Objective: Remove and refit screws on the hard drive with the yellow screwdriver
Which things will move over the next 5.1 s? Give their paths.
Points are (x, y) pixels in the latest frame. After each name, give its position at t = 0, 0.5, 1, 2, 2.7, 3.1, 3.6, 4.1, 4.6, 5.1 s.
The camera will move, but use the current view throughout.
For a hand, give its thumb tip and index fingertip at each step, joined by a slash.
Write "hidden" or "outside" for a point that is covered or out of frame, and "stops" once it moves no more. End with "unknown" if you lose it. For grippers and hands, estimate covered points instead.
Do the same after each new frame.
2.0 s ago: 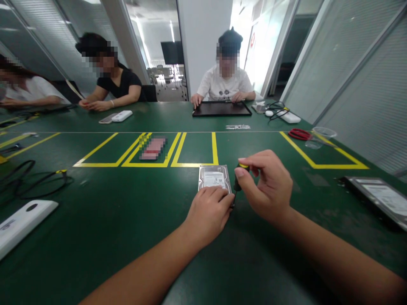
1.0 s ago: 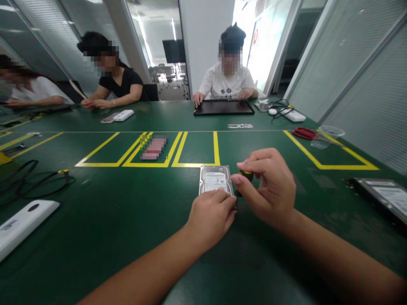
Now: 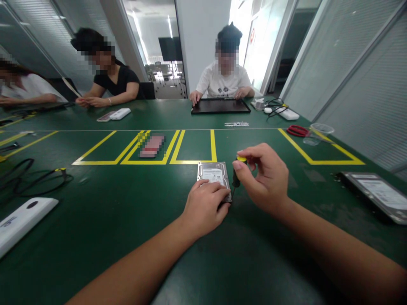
right hand: (238, 163)/(240, 155) (232, 167)/(241, 160) (243, 163)/(236, 159) (241, 162)/(239, 157) (233, 170)/(236, 163) (239, 168)/(242, 159) (237, 169)/(236, 165) (242, 169)/(234, 161) (246, 167)/(238, 160) (244, 165)/(239, 159)

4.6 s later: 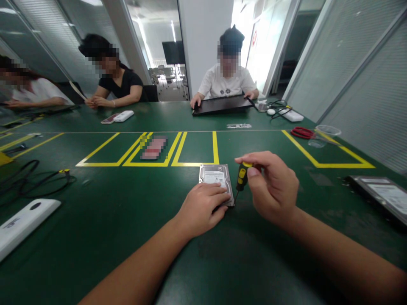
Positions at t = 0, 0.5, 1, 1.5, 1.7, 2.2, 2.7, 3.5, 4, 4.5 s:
right hand: (250, 171)/(241, 164) (248, 169)/(242, 164) (248, 173)/(244, 169) (245, 171)/(243, 164) (236, 175)/(244, 167) (242, 175)/(240, 164) (242, 174)/(240, 166) (244, 176)/(240, 166) (240, 173)/(242, 165) (237, 177)/(240, 166)

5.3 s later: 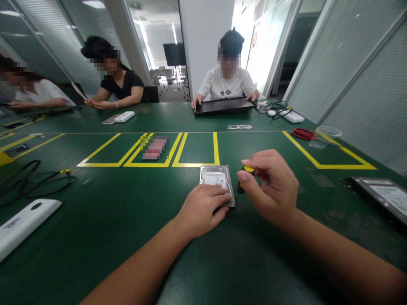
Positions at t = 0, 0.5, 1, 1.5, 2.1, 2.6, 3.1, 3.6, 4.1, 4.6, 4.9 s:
right hand: (241, 174)/(244, 166) (244, 174)/(248, 167) (244, 171)/(243, 166) (240, 173)/(244, 166) (252, 170)/(245, 164) (251, 170)/(242, 163) (249, 175)/(238, 163) (249, 177)/(240, 164) (247, 176)/(239, 163) (250, 175)/(239, 164) (242, 174)/(239, 162)

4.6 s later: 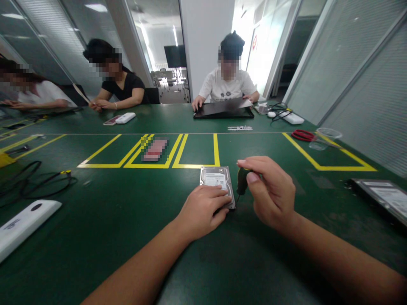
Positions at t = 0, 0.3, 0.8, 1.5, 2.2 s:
right hand: (251, 177)/(239, 166) (243, 176)/(240, 164) (240, 175)/(241, 164) (253, 173)/(242, 163) (249, 176)/(241, 164)

